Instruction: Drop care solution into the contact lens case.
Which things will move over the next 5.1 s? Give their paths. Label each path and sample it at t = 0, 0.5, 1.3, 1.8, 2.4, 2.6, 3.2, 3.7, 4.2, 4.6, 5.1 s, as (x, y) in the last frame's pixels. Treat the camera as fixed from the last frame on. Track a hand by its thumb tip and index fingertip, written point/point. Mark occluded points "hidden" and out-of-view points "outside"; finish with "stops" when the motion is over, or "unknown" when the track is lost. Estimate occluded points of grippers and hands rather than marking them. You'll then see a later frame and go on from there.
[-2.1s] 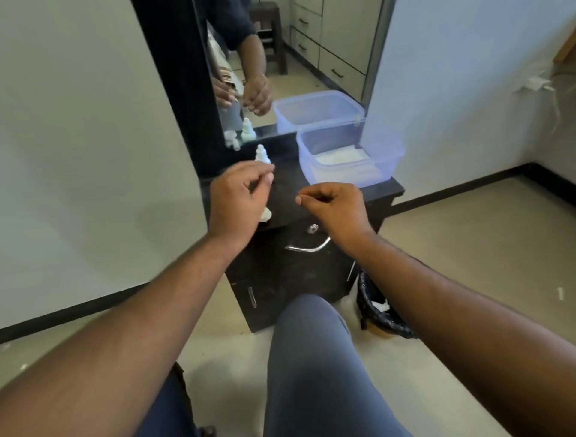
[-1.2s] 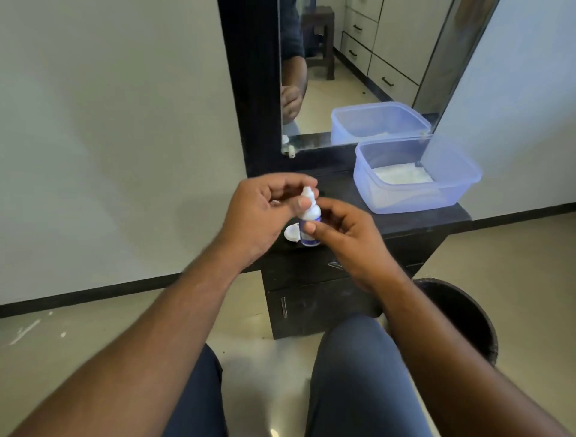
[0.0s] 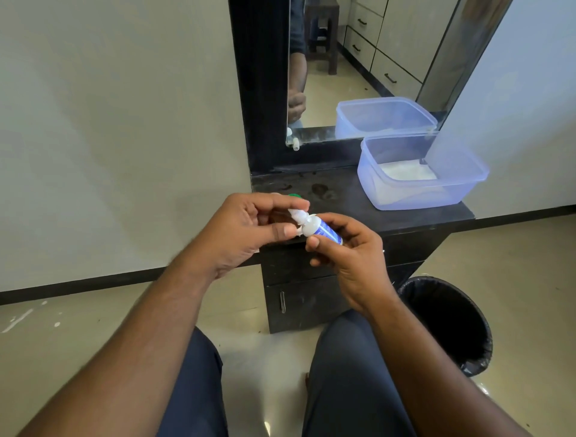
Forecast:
small white solution bottle with blue label: (321, 231) (332, 220) (353, 199) (325, 189) (315, 188) stops
small white bottle cap: (298, 216) (293, 172) (306, 189) stops
left hand: (295, 233)/(304, 202) (303, 175)/(299, 171) (280, 161)/(281, 148) (307, 235)/(293, 214) (305, 232)/(297, 214) (305, 233)/(297, 215) (304, 233)/(295, 213) stops
right hand: (309, 241)/(313, 219) (323, 227)/(327, 209) (335, 213)/(351, 189) (311, 197)/(313, 193) (304, 199)/(305, 194) (307, 199)/(308, 195) (302, 202)/(303, 198) stops

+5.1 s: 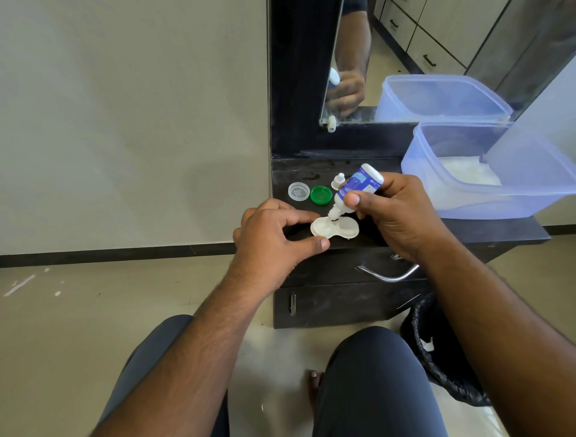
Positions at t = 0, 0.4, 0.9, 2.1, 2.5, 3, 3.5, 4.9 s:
small white solution bottle with blue label: (357, 187) (360, 186) (377, 175) (379, 183) (374, 184) (392, 175) (379, 182) (376, 181)
left hand: (335, 237)/(325, 205) (335, 238)/(325, 210) (336, 239)/(321, 207) (343, 236)/(335, 216) (342, 235)/(336, 212) (341, 234)/(335, 208) (341, 234)/(336, 210) (336, 233)/(322, 210)
right hand: (343, 198)/(341, 192) (343, 196)/(345, 189) (366, 176)/(361, 180) (365, 182)/(366, 186) (360, 185)/(360, 184) (374, 172)/(378, 178) (365, 181)/(365, 182) (360, 182)/(362, 183)

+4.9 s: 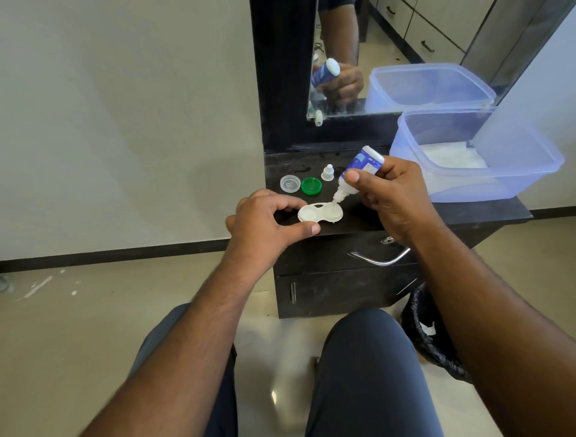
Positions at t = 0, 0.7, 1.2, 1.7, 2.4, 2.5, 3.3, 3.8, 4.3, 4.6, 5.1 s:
small white bottle cap: (328, 172) (328, 172) (330, 144) (338, 149) (346, 143) (352, 141) (365, 135) (359, 136) (367, 135) (360, 135) (359, 143)
left hand: (324, 221)/(311, 200) (329, 166)/(323, 153) (341, 135)/(330, 140) (347, 145)/(338, 144) (364, 150)/(353, 135) (367, 149)/(352, 130) (349, 134)/(342, 115) (373, 139)/(361, 127) (377, 139)/(371, 124) (369, 140)/(363, 125) (322, 153)/(330, 123)
right hand: (345, 172)/(347, 172) (353, 177)/(379, 162) (349, 174)/(368, 150) (343, 179)/(359, 157) (345, 176)/(365, 164) (347, 173)/(366, 162) (355, 166)/(371, 157) (348, 174)/(356, 154) (348, 178)/(351, 155) (339, 180)/(349, 153) (344, 176)/(354, 145)

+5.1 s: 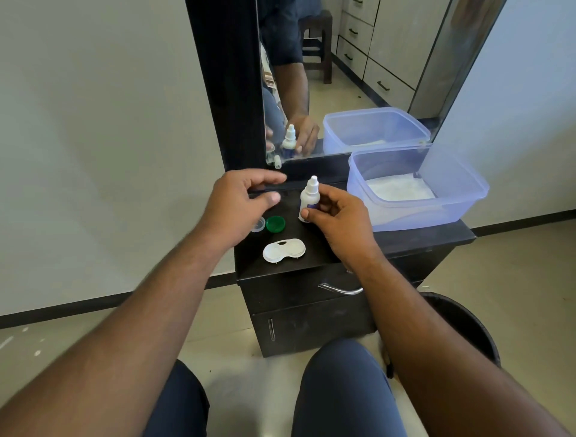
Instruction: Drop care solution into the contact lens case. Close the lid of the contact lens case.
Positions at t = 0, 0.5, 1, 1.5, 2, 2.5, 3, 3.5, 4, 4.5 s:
clear round lens case lid: (258, 225) (258, 225) (246, 213) (270, 251) (273, 251) (272, 253) (272, 254) (273, 254) (261, 249) (254, 252)
white contact lens case: (284, 250) (284, 250) (284, 250) (282, 249) (284, 249) (284, 251) (282, 251) (283, 251) (272, 246) (264, 250)
left hand: (278, 196)/(283, 168) (265, 236)/(263, 189) (256, 217)/(253, 201) (280, 259)/(271, 247) (280, 261)/(273, 245) (284, 262)/(279, 240) (282, 259)/(275, 246) (280, 263)/(275, 247) (270, 259)/(264, 236) (264, 262)/(256, 240)
right hand: (302, 213)/(309, 185) (298, 228)/(308, 198) (295, 260)/(289, 231) (292, 260)/(286, 240) (296, 259)/(287, 239) (295, 259)/(287, 240) (294, 259)/(286, 240) (294, 261)/(286, 242) (289, 249)/(286, 229) (290, 239)/(285, 227)

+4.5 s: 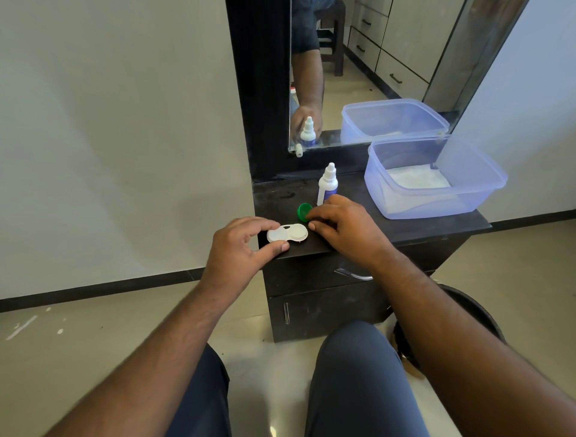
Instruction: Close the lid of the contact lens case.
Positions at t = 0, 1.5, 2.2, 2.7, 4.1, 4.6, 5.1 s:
green round lens case lid: (305, 212) (310, 226) (305, 231) stops
right hand: (311, 224)/(305, 213) (316, 236)/(308, 218) (308, 239)/(298, 221) (304, 241)/(297, 220) (307, 241)/(302, 223) stops

